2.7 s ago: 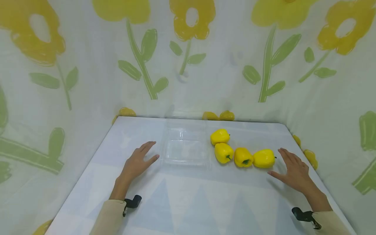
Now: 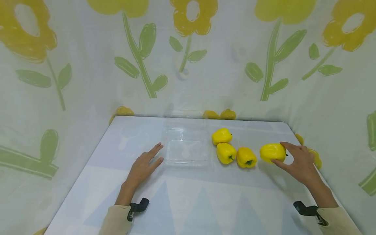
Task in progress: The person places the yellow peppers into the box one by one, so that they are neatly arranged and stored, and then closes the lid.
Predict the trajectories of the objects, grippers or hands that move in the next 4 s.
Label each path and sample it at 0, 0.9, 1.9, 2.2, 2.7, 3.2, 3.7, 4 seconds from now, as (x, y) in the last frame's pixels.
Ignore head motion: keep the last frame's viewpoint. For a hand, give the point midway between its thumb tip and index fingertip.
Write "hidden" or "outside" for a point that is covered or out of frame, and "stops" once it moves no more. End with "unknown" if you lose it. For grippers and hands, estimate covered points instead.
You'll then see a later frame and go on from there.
yellow bell pepper: (273, 153) (261, 147) (252, 142) (247, 140) (240, 137) (236, 136) (233, 133) (231, 133)
right hand: (277, 154) (265, 147) (255, 142) (250, 140) (243, 137) (238, 137) (236, 134) (233, 133)

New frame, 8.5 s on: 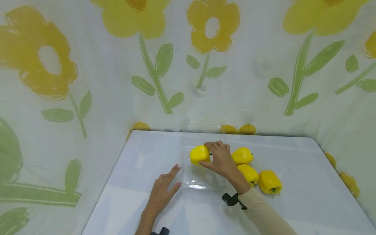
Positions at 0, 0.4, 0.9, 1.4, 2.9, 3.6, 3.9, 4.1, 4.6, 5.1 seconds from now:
yellow bell pepper: (200, 155) (197, 157) (194, 158) (192, 160) (194, 163) stops
right hand: (201, 155) (197, 157) (194, 157) (192, 159) (218, 158) (246, 164) (257, 165) (262, 168) (268, 175) (270, 181)

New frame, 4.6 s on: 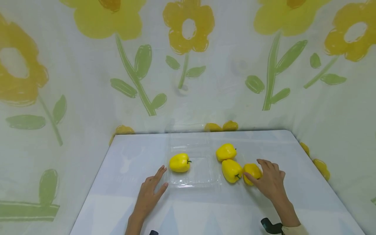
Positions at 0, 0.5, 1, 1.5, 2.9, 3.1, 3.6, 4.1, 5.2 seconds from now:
yellow bell pepper: (252, 174) (252, 174) (253, 174) (255, 173) (243, 155) (238, 154) (229, 153) (220, 152) (210, 150)
right hand: (250, 168) (253, 173) (253, 174) (257, 173) (245, 157) (240, 156) (231, 154) (222, 153) (212, 152)

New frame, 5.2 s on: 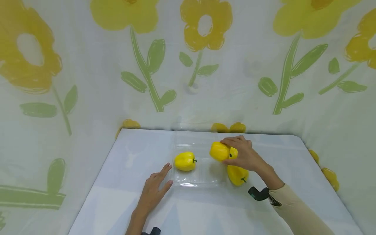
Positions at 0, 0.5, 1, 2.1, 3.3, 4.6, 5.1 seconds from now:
yellow bell pepper: (220, 151) (216, 153) (212, 155) (208, 157) (208, 161) stops
right hand: (221, 153) (217, 154) (212, 156) (208, 159) (207, 161) (228, 159) (237, 162)

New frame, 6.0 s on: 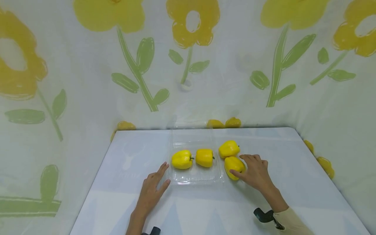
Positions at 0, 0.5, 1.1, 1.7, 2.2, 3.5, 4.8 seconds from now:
yellow bell pepper: (234, 168) (234, 168) (237, 164) (232, 160) (226, 156) (204, 158) (184, 166)
right hand: (235, 165) (235, 167) (237, 164) (233, 160) (227, 157) (205, 159) (187, 167)

